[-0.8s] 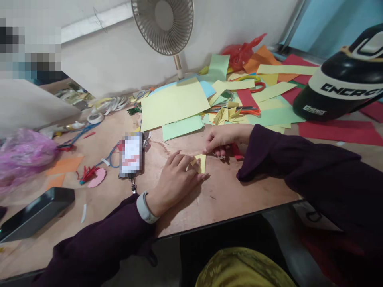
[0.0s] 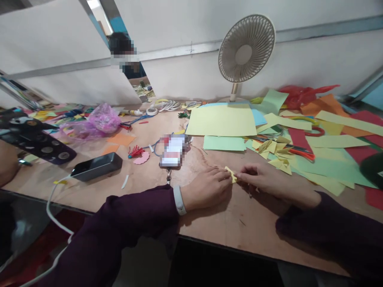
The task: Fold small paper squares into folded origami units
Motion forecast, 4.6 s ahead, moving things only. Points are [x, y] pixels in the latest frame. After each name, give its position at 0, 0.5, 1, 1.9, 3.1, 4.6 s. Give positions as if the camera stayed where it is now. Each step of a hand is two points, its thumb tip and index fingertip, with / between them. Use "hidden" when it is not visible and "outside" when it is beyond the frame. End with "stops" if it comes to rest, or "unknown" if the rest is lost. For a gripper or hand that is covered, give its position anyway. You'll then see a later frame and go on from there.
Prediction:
small folded yellow paper: [232, 175] [233, 176] [228, 180] [231, 184] [231, 182] [232, 179]
left hand: [230, 188]/[234, 182] [229, 187]/[236, 182] [225, 175]/[232, 172] [226, 182]/[228, 181] [228, 186]/[226, 187] [229, 186]/[228, 188]
right hand: [234, 176]/[241, 183] [233, 170]/[233, 165] [237, 179]/[228, 176] [235, 196]/[236, 194] [241, 184]/[234, 185] [239, 187]/[235, 186]

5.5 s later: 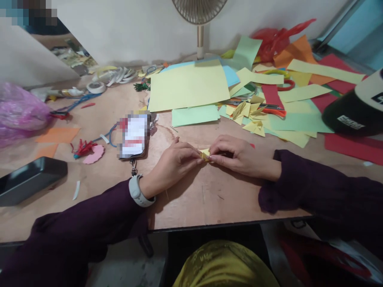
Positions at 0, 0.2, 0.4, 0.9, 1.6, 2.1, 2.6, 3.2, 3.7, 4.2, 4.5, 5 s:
left hand: [204, 161]/[205, 161] [204, 161]/[204, 162] [203, 160]/[204, 162] [205, 164]/[207, 163] [204, 162]/[204, 165] [206, 164]/[208, 163] [207, 163]/[205, 165] [207, 163]/[206, 165] [205, 160]/[205, 163] [203, 157]/[204, 162] [203, 152]/[202, 153] [205, 160]/[203, 156]
right hand: [211, 159]/[211, 160] [211, 158]/[210, 158] [211, 158]/[210, 160] [210, 163]/[209, 164] [210, 159]/[212, 160] [211, 161]/[210, 163] [212, 159]/[212, 160] [209, 159]/[208, 151] [209, 156]/[214, 157] [209, 155]/[214, 157] [209, 162]/[213, 161] [210, 164]/[214, 165]

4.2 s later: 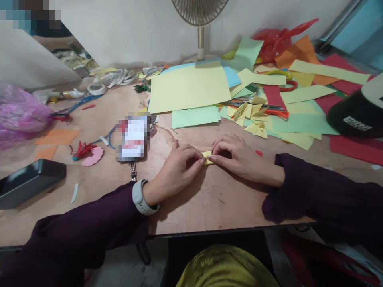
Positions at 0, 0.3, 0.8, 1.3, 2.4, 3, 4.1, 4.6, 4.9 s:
left hand: [204, 160]/[204, 165] [203, 154]/[202, 155] [205, 162]/[204, 158] [203, 163]/[204, 161] [201, 166]/[206, 164] [205, 167]/[208, 167] [200, 161]/[197, 146] [202, 166]/[200, 143] [200, 165]/[198, 132]
right hand: [210, 157]/[214, 159] [210, 164]/[213, 164] [211, 167]/[214, 167] [209, 166]/[215, 166] [211, 158]/[216, 162] [212, 157]/[216, 161] [206, 153]/[212, 150] stops

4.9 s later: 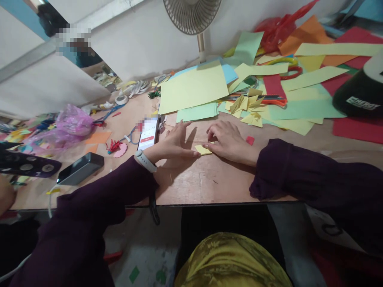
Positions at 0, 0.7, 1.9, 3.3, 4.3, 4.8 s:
small folded yellow paper: [203, 150] [201, 147] [201, 148] [202, 126] [200, 134] [202, 139]
left hand: [198, 153]/[196, 126] [192, 176]/[213, 151] [198, 181]/[217, 153] [198, 130]/[207, 117] [196, 133]/[200, 130] [194, 134]/[201, 134]
right hand: [204, 144]/[209, 141] [207, 142]/[209, 139] [207, 142]/[209, 137] [204, 123]/[210, 127] [203, 134]/[208, 134] [205, 137]/[205, 133]

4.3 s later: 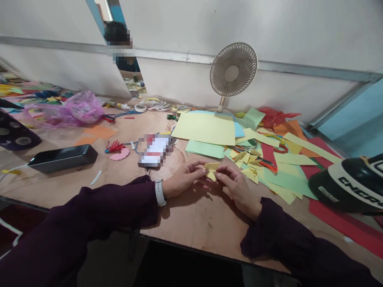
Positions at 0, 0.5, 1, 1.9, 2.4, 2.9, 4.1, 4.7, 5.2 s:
small folded yellow paper: [212, 171] [212, 176] [211, 172] [205, 189] [210, 188] [217, 175] hidden hidden [241, 170]
light green paper rectangle: [205, 149] [205, 149] [205, 149] [205, 149] [205, 149] [205, 149] [203, 150] [206, 137] [202, 182]
left hand: [210, 171]/[212, 168] [208, 170]/[212, 172] [210, 171]/[212, 162] [213, 179]/[206, 193] [213, 178]/[205, 191] [210, 171]/[210, 178] [211, 179]/[211, 186] [211, 181]/[212, 186] [201, 194]/[204, 193]
right hand: [215, 173]/[216, 174] [215, 176]/[214, 171] [220, 173]/[221, 172] [210, 186]/[209, 199] [214, 181]/[214, 197] [220, 172]/[220, 186] [212, 155]/[210, 153] [214, 136]/[213, 137] [216, 196]/[211, 195]

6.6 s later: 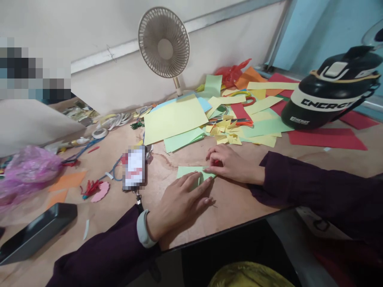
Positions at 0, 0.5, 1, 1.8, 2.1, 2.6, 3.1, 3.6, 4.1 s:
right hand: [206, 169]/[211, 167] [223, 197]/[207, 180] [222, 205]/[208, 178] [223, 206]/[207, 178] [223, 206]/[207, 177] [223, 204]/[207, 177] [223, 205]/[207, 176] [224, 211]/[210, 180] [223, 207]/[211, 176]

